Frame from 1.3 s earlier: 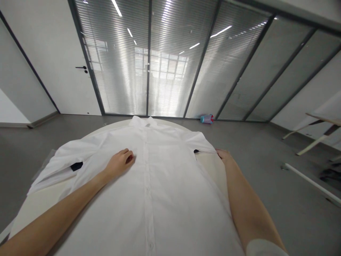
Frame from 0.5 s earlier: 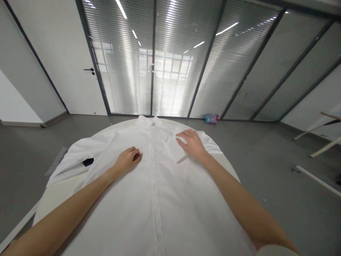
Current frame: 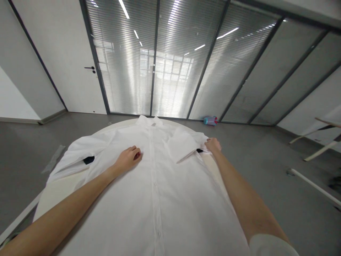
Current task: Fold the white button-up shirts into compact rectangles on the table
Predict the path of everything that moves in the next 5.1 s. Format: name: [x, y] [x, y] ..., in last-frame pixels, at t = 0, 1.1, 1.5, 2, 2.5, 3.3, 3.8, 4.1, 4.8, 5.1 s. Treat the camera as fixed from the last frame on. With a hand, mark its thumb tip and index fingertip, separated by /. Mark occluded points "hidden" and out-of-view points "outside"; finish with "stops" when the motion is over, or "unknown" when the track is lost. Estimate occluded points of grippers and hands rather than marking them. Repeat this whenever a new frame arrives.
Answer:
left hand: [141, 155]/[140, 157] [109, 160]/[106, 151] [99, 152]/[97, 144] [102, 171]/[100, 164] [104, 175]/[102, 170] [99, 179]/[99, 174] [132, 165]/[134, 157] [138, 171]/[140, 156] [139, 176]/[140, 156] [139, 176]/[140, 156]

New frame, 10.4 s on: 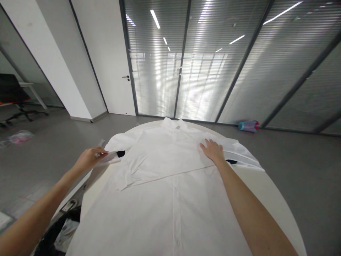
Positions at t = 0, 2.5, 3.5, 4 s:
left hand: [107, 154]/[107, 155] [119, 119]/[117, 113] [146, 159]/[147, 149] [152, 138]/[150, 135]
right hand: [201, 143]/[205, 140] [200, 138]/[200, 136] [186, 142]/[194, 140] [194, 141]/[197, 137]

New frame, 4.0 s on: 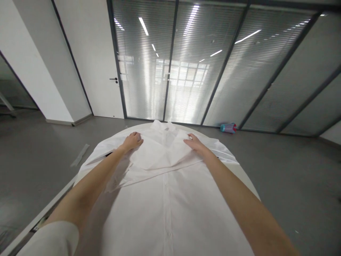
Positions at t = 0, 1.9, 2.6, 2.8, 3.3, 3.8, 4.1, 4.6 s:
left hand: [142, 140]/[141, 136] [139, 132]/[134, 131] [124, 154]/[129, 153] [120, 150]/[124, 150] [121, 155]/[126, 155] [157, 149]/[158, 141] [149, 142]/[147, 133] [146, 143]/[140, 135]
right hand: [182, 141]/[184, 138] [214, 165]/[218, 165] [213, 165]/[216, 164] [212, 166]/[215, 166] [217, 179]/[213, 179] [195, 162]/[190, 156] [145, 149]/[148, 143] [152, 155]/[156, 147]

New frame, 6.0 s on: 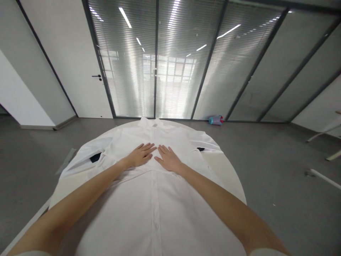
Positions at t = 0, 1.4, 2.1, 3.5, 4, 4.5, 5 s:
left hand: [152, 155]/[157, 148] [159, 143]/[163, 137] [113, 159]/[114, 148] [128, 156]/[131, 147] [143, 153]/[143, 144] [142, 153]/[142, 145] unknown
right hand: [154, 157]/[157, 147] [175, 167]/[176, 156] [178, 171]/[178, 158] [186, 176]/[189, 161] [150, 155]/[156, 146] [164, 164]/[169, 152] [180, 172]/[184, 158]

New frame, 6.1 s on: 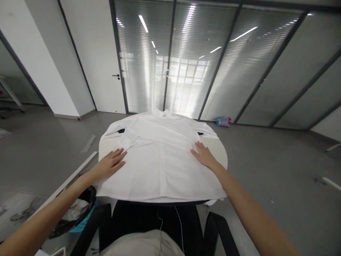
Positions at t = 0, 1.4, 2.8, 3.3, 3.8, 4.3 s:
left hand: [124, 163]/[127, 153] [158, 111]/[156, 111] [155, 114]/[156, 116] [156, 120]/[158, 119] [161, 122]/[161, 117] [160, 122]/[155, 117]
right hand: [191, 151]/[194, 144] [170, 110]/[170, 110] [172, 115]/[171, 115] [171, 122]/[170, 122] [161, 121]/[163, 117] [164, 121]/[171, 119]

